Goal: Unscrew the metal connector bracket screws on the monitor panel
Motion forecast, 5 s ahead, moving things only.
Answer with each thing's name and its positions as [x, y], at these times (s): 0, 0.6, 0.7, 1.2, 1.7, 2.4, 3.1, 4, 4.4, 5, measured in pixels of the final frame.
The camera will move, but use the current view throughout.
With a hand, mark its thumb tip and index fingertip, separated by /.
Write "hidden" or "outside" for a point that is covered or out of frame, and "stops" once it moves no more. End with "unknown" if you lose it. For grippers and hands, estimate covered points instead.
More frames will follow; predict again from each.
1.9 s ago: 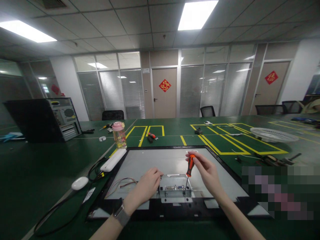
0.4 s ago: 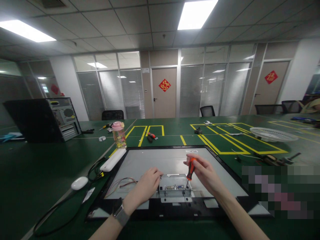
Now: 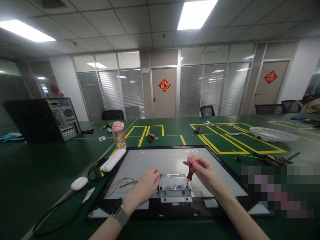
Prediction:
right hand: [193, 163]/[191, 165] [191, 160]/[188, 158] [193, 159]/[187, 155] [188, 161]/[188, 158] [190, 160]/[188, 154] [190, 161]/[187, 155] [190, 162]/[187, 158] [192, 161]/[189, 161] [194, 159]/[185, 153] [195, 159]/[188, 151]

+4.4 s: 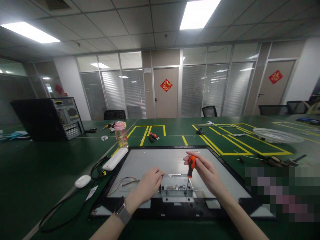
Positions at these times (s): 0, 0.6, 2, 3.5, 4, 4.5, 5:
right hand: [196, 159]/[187, 153] [198, 160]/[190, 151] [195, 164]/[192, 164] [191, 163]/[189, 158] stops

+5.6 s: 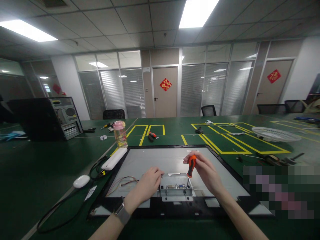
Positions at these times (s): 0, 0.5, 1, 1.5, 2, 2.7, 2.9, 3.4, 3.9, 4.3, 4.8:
orange and black screwdriver: [190, 172] [190, 173] [187, 172] [182, 171] [178, 173] [173, 175] stops
right hand: [196, 158]/[189, 157] [194, 160]/[189, 159] [190, 165]/[185, 155] [189, 163]/[188, 153] [183, 167]/[183, 158] [176, 169]/[171, 157] [170, 166]/[168, 160] [173, 161]/[168, 156] [174, 164]/[172, 162] [177, 160]/[172, 158] [178, 159]/[172, 158]

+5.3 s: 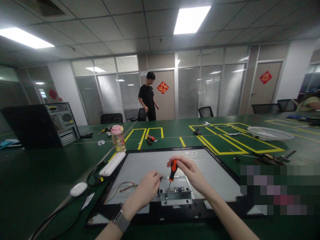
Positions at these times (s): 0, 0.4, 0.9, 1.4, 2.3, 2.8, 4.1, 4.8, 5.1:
right hand: [177, 161]/[170, 162] [174, 165]/[172, 161] [176, 164]/[171, 159] [174, 168]/[173, 168] [177, 164]/[174, 165] [177, 165]/[174, 164] [175, 164]/[172, 158] [177, 163]/[171, 154] [177, 163]/[171, 155]

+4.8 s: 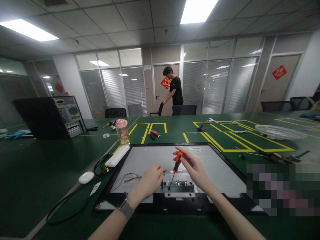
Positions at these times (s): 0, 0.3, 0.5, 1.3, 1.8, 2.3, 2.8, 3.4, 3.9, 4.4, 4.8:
right hand: [181, 158]/[175, 149] [181, 157]/[174, 150] [179, 159]/[175, 152] [180, 157]/[175, 152] [178, 161]/[174, 158] [177, 162]/[176, 158] [178, 160]/[175, 156] [179, 160]/[177, 160] [182, 158]/[179, 160] [182, 158]/[177, 156] [182, 157]/[175, 153]

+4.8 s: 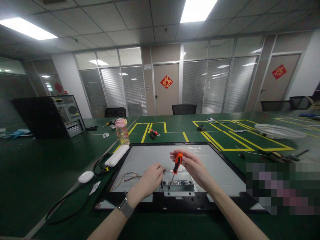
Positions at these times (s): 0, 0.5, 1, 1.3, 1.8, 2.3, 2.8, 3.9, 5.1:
right hand: [182, 156]/[175, 152] [182, 155]/[175, 148] [180, 156]/[175, 150] [182, 155]/[175, 148] [181, 157]/[175, 152] [181, 157]/[175, 153] [181, 157]/[175, 154] [181, 159]/[178, 159] [181, 156]/[175, 151]

